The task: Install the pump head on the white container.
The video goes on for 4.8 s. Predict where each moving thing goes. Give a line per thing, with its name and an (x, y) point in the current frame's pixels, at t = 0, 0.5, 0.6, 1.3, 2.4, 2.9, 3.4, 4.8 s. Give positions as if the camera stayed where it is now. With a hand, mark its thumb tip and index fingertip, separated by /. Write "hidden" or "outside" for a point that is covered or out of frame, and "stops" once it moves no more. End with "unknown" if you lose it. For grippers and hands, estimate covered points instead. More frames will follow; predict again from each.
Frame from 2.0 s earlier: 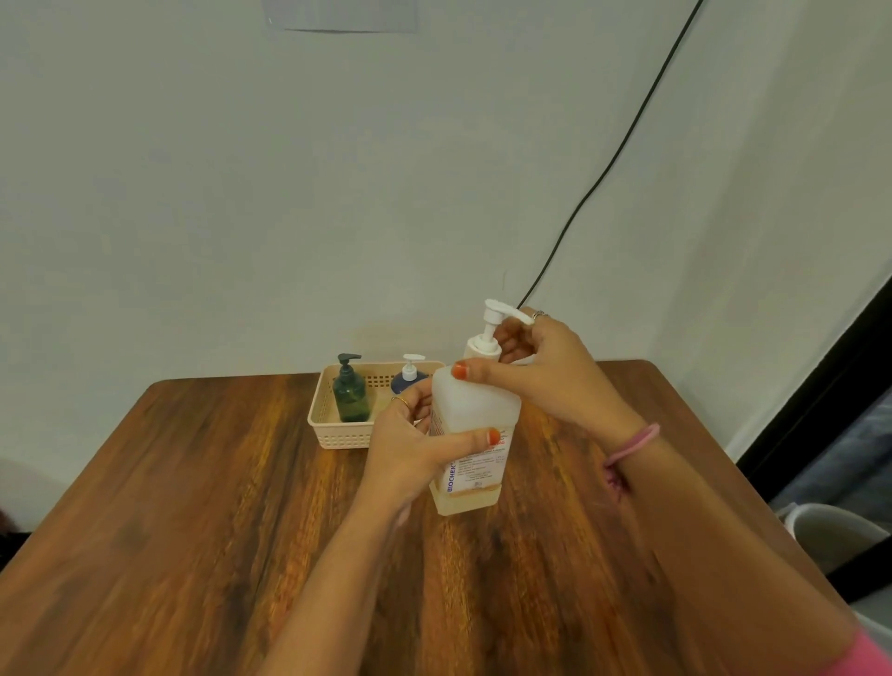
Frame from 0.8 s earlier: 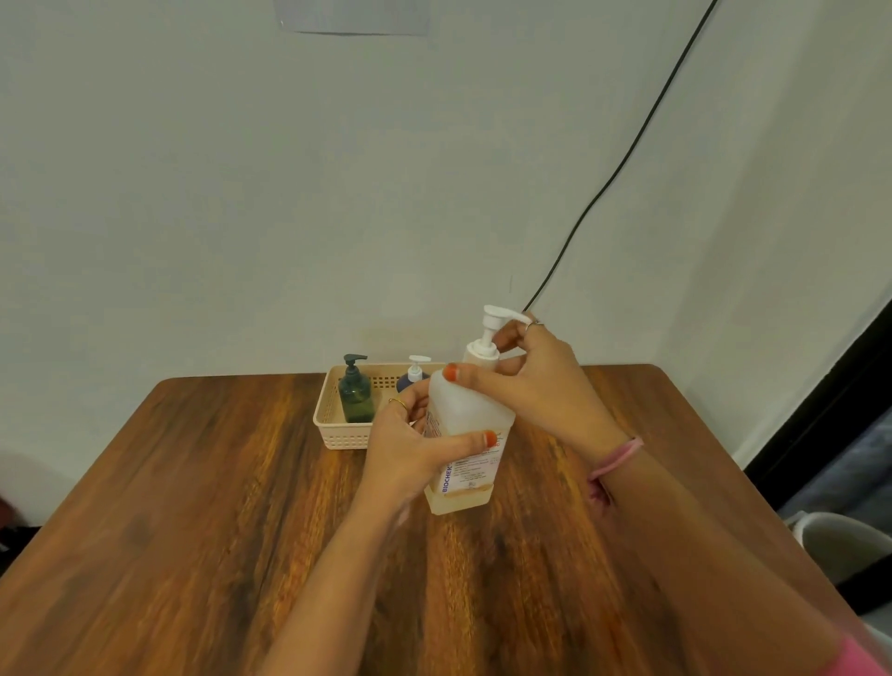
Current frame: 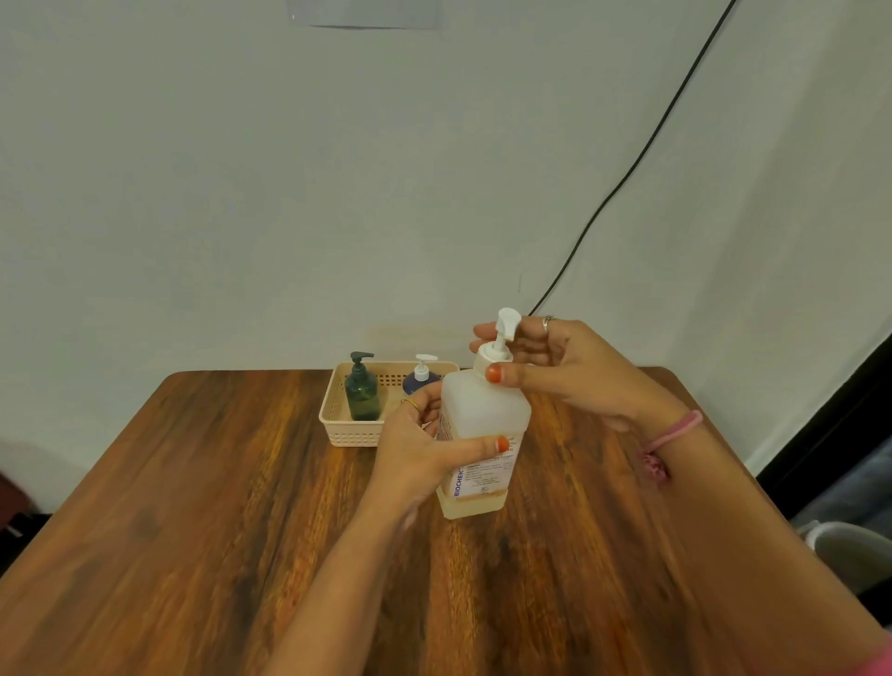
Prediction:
right hand: (491, 375)/(475, 339) (468, 363)/(497, 335) (470, 367)/(498, 328) (473, 374)/(462, 326) (495, 361)/(479, 334) (480, 371)/(487, 345) (473, 381)/(485, 347) (471, 390)/(477, 346)

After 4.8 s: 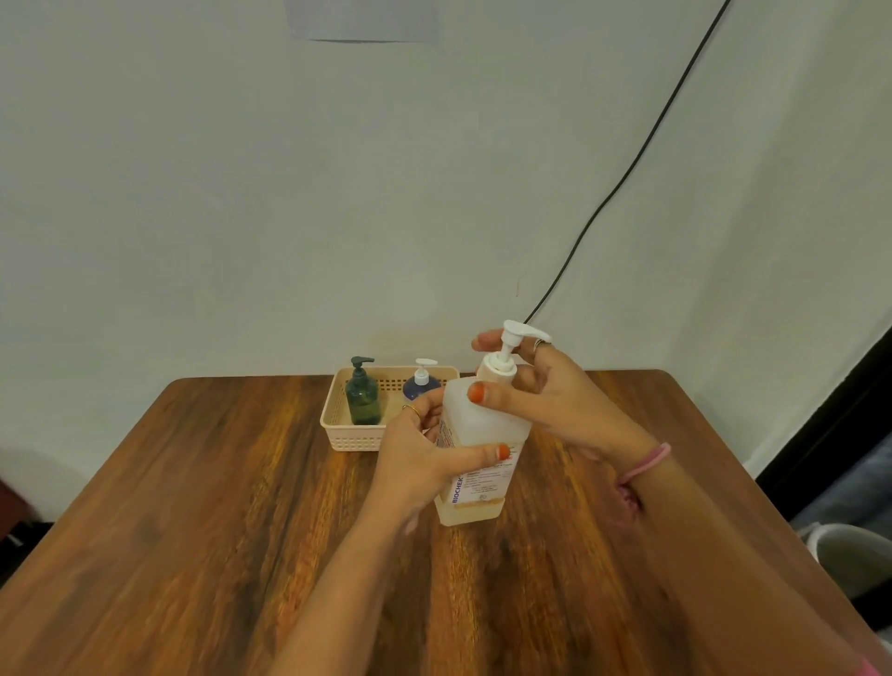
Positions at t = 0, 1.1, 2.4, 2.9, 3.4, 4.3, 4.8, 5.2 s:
white translucent container: (479, 450) (485, 444) (485, 426) (480, 424) (475, 424) (474, 429) (483, 426) (482, 427)
white pump head: (507, 347) (516, 349) (486, 314) (475, 318) (471, 319) (471, 330) (480, 322) (479, 323)
left hand: (506, 455)/(462, 394) (514, 449)/(469, 387) (499, 429)/(474, 377) (503, 348)/(474, 329) (481, 349)/(474, 330) (487, 359)/(475, 330) (497, 357)/(483, 326) (512, 355)/(497, 326)
right hand: (469, 391)/(475, 349) (473, 381)/(487, 354) (466, 454)/(477, 387) (462, 451)/(478, 378) (456, 449)/(475, 374) (456, 450)/(472, 382) (463, 445)/(479, 378) (464, 444)/(474, 380)

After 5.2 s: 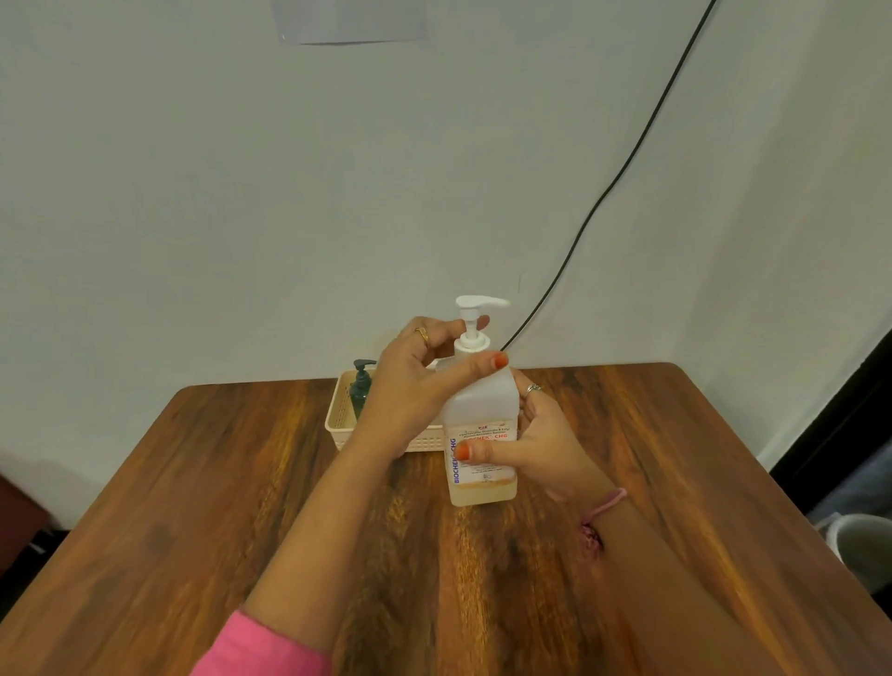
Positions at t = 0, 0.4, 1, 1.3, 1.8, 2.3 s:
white translucent container: (481, 428) (485, 430) (504, 431) (516, 418) (513, 396) (505, 391)
white pump head: (472, 323) (478, 326) (497, 343) (512, 351) (516, 351) (505, 358)
left hand: (507, 355)/(492, 325) (502, 363)/(480, 327) (504, 382)/(493, 344) (501, 424)/(493, 395) (501, 398)/(492, 379) (496, 394)/(486, 384)
right hand: (462, 446)/(473, 381) (467, 451)/(474, 386) (497, 452)/(499, 385) (508, 433)/(523, 376) (506, 406)/(523, 369) (501, 397)/(517, 370)

